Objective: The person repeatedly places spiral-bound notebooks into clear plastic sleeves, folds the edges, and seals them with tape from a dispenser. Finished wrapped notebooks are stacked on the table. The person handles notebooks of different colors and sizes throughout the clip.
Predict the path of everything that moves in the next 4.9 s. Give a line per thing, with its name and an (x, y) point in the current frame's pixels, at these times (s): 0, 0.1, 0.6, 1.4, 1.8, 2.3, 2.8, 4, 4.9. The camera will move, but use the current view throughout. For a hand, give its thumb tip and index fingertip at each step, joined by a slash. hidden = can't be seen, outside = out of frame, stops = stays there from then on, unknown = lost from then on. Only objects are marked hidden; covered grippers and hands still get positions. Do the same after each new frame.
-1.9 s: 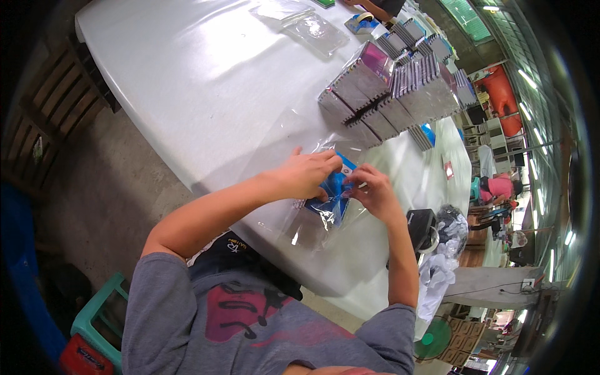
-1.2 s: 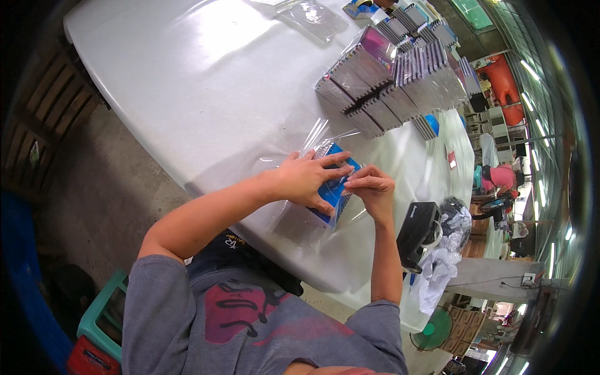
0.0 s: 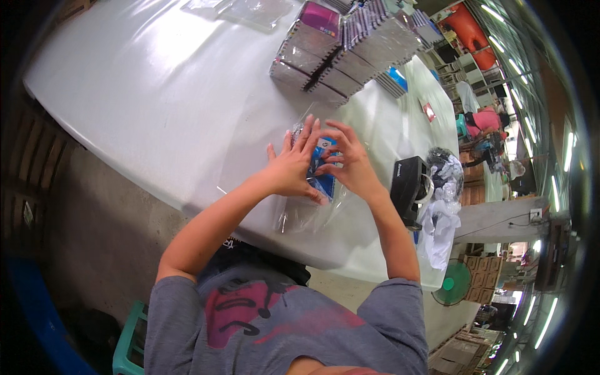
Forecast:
left hand: (325, 193)/(320, 130) (325, 178)/(317, 118) (303, 169)/(310, 144) (298, 169)/(308, 142) (298, 167)/(308, 141) (300, 168)/(308, 141) (302, 171)/(312, 142) (317, 176)/(289, 129) (326, 206)/(303, 134)
right hand: (320, 170)/(318, 135) (316, 170)/(324, 118) (314, 172)/(315, 102) (414, 219)/(425, 212) (419, 217)/(413, 218) (415, 234)/(413, 231) (386, 201)/(394, 180) (319, 164)/(330, 150) (298, 202)/(316, 164)

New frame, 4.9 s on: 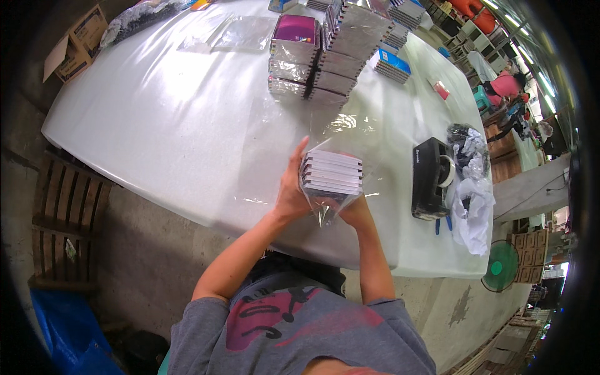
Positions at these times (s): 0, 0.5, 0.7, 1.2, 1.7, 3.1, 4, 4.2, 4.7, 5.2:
left hand: (340, 205)/(304, 140) (340, 214)/(330, 159) (305, 212)/(302, 172) (307, 209)/(336, 195) (310, 207)/(336, 186) (297, 229)/(334, 185) (286, 207)/(329, 185) (286, 207)/(330, 185) (284, 211)/(336, 195) (284, 209)/(335, 194)
right hand: (319, 206)/(330, 166) (332, 215)/(380, 163) (335, 221)/(373, 175) (341, 212)/(353, 182) (340, 204)/(338, 182) (395, 210)/(413, 193) (449, 216)/(445, 214) (441, 222)/(440, 221) (383, 193)/(396, 141) (332, 171)/(339, 106)

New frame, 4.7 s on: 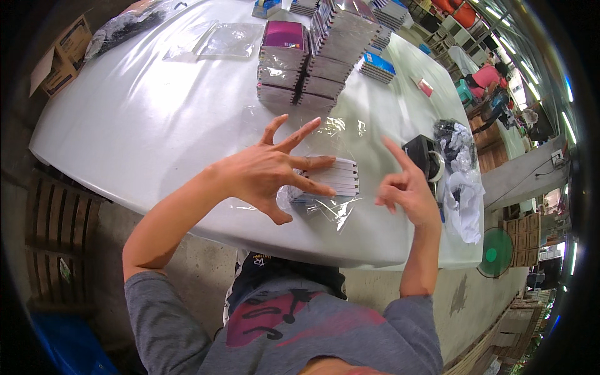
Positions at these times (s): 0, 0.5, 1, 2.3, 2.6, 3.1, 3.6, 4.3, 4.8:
clear plastic wrapping sheet: (327, 186) (327, 187) (334, 176) (321, 180) (321, 180) (328, 177) stops
left hand: (282, 217)/(333, 197) (282, 215)/(332, 196) (347, 191)/(353, 186) (315, 160)/(314, 151) (312, 172)/(321, 122) (306, 189)/(321, 178) (308, 196)/(325, 180) (312, 195)/(328, 181) (316, 197)/(330, 184)
right hand: (378, 191)/(387, 141) (326, 174)/(329, 110) (343, 204)/(346, 184) (322, 166)/(322, 158) (324, 166)/(326, 164) (363, 224)/(357, 212) (431, 193)/(427, 200) (435, 225)/(432, 224) (405, 219)/(397, 219)

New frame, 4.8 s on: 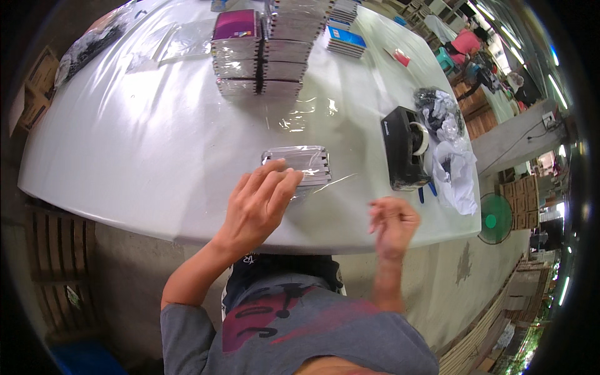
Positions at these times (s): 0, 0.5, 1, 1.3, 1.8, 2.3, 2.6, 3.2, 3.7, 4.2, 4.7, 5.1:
stack of blue spiral notebooks: (296, 169) (298, 167) (299, 168) (305, 170) (298, 166) (288, 167) (282, 170) (284, 168) (286, 167) (290, 167) stops
clear plastic wrapping sheet: (296, 167) (298, 165) (299, 168) (305, 170) (302, 165) (290, 166) (283, 165) (285, 164) (287, 167) (290, 170) (296, 170) (294, 167)
left hand: (288, 189)/(298, 174) (292, 193)/(300, 167) (283, 201)/(299, 163) (301, 195)/(314, 146) (285, 199)/(258, 130) (296, 192)/(292, 164) (258, 197)/(228, 125) (269, 217)/(273, 162) (269, 205)/(300, 168) (269, 208)/(302, 172) (265, 208)/(299, 172) (252, 211)/(303, 174)
right hand: (389, 200)/(380, 200) (305, 183)/(294, 189) (300, 185)/(298, 201) (298, 194)/(300, 210) (326, 199)/(324, 150) (321, 185)/(321, 159) (360, 172)/(371, 128) (307, 207)/(300, 174) (320, 213)/(303, 183) (304, 110)/(298, 103) (417, 138)/(418, 133) (425, 168)/(420, 176)

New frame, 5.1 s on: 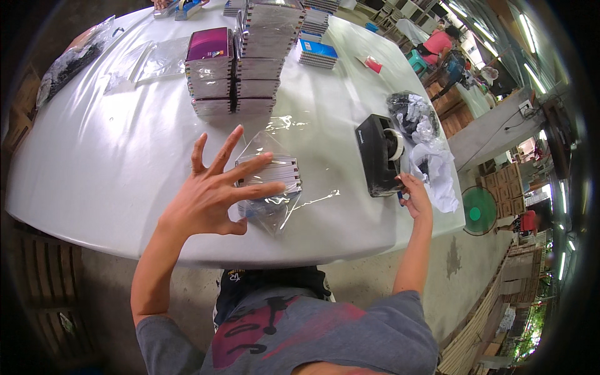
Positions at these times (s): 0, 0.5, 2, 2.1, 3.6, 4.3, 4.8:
clear plastic wrapping sheet: (271, 185) (269, 184) (267, 185) (269, 184) (266, 178) (263, 179) (260, 180)
left hand: (234, 230)/(279, 191) (230, 228)/(278, 191) (273, 203)/(275, 191) (276, 200)/(275, 191) (269, 170)/(263, 159) (269, 137)/(259, 134) (263, 165)/(261, 156)
right hand: (402, 172)/(397, 180) (404, 190)/(404, 190) (294, 178)/(291, 169) (298, 175)/(295, 162) (276, 124)/(266, 121) (274, 164)/(277, 158) (275, 160)/(278, 158)

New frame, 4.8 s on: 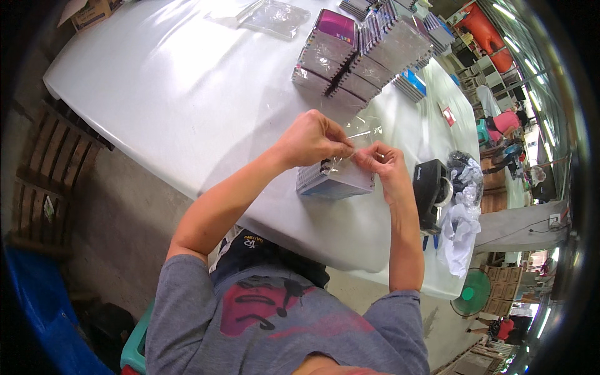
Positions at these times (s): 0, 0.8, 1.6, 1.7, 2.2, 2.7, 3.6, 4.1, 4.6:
stack of blue spiral notebooks: (336, 172) (344, 167) (343, 172) stops
clear plastic wrapping sheet: (338, 166) (348, 166) (344, 171) stops
left hand: (347, 155)/(346, 147) (347, 165)/(364, 119) (336, 188)/(348, 175) (330, 185)/(343, 172) unknown
right hand: (356, 156)/(358, 157) (358, 164)/(360, 152) (360, 215)/(355, 188) (378, 218)/(381, 194) (436, 216)/(429, 220) (439, 242)/(435, 241) (429, 235)/(429, 230) (359, 178)/(335, 190) (349, 184)/(329, 195)

